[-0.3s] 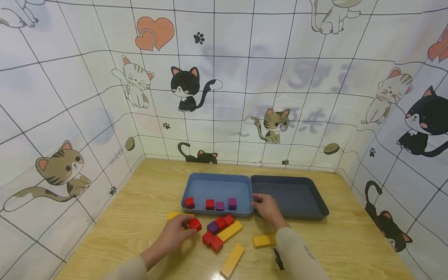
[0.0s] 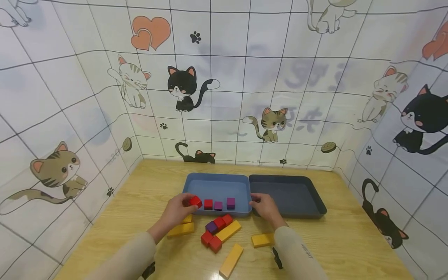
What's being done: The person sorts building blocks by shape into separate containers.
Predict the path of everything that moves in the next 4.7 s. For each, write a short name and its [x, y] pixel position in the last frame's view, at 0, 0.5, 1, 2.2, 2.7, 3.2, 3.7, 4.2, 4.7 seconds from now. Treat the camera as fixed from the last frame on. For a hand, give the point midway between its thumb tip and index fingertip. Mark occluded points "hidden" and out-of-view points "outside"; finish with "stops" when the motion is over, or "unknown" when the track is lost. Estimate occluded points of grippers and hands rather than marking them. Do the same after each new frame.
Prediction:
red cube: [196, 202] [202, 183] [205, 186] [208, 196] stops
left hand: [200, 203] [205, 183] [208, 187] [203, 185] [202, 201] [207, 229] [210, 238] [210, 241] [209, 244]

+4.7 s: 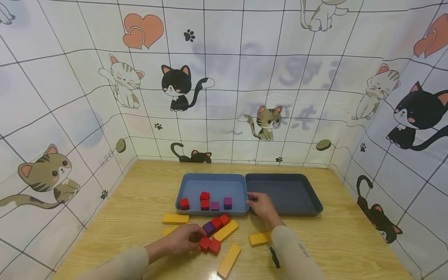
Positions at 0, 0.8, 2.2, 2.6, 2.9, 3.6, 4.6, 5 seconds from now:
red cube: [204, 243] [198, 207] [195, 185] [195, 192] stops
left hand: [206, 244] [199, 207] [196, 185] [196, 188] [196, 188] [201, 202] [211, 228] [212, 230]

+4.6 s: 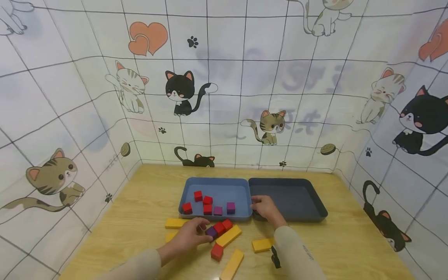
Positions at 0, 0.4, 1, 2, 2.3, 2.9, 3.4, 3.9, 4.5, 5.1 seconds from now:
purple cube: [211, 233] [211, 232] [208, 227] [212, 192] [217, 187] [221, 189] [224, 195] stops
left hand: [214, 233] [214, 235] [211, 228] [215, 192] [220, 186] [224, 187] [225, 190] [225, 189] [220, 195] [219, 212]

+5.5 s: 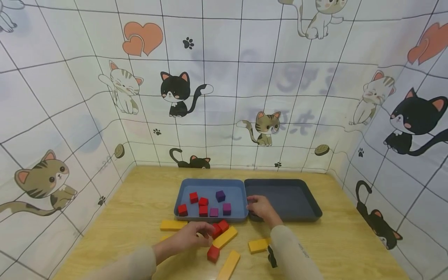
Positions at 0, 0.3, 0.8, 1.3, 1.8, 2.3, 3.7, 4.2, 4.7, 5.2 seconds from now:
red cube: [214, 254] [214, 254] [213, 256] [212, 254] [210, 227] [208, 203] [207, 182] [206, 191] [203, 188] [203, 188]
left hand: [216, 237] [217, 247] [214, 254] [213, 254] [211, 227] [209, 204] [208, 182] stops

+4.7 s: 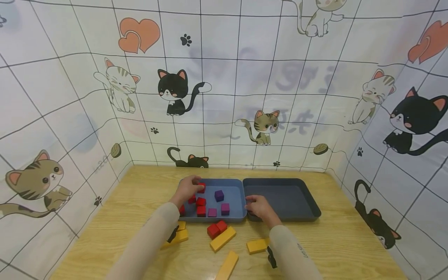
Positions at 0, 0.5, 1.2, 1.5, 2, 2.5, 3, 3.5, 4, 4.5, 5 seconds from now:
red cube: [214, 230] [214, 230] [214, 230] [214, 230] [214, 230] [214, 229] [214, 229] [213, 229] [213, 225] [210, 206] [205, 188]
left hand: [205, 183] [206, 185] [209, 207] [211, 218] [215, 230] [216, 232] [215, 233] [214, 232] [215, 227] [212, 207] [207, 187]

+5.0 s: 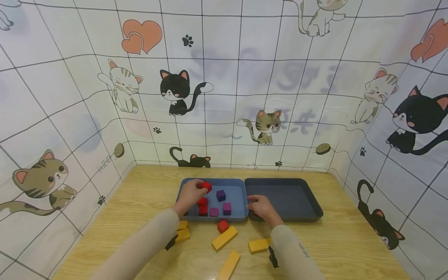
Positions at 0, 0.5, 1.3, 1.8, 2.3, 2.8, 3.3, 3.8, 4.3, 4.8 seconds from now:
left hand: [208, 187] [210, 189] [213, 193] [216, 203] [220, 217] [223, 227] [224, 228] [224, 228] [223, 227] [222, 219]

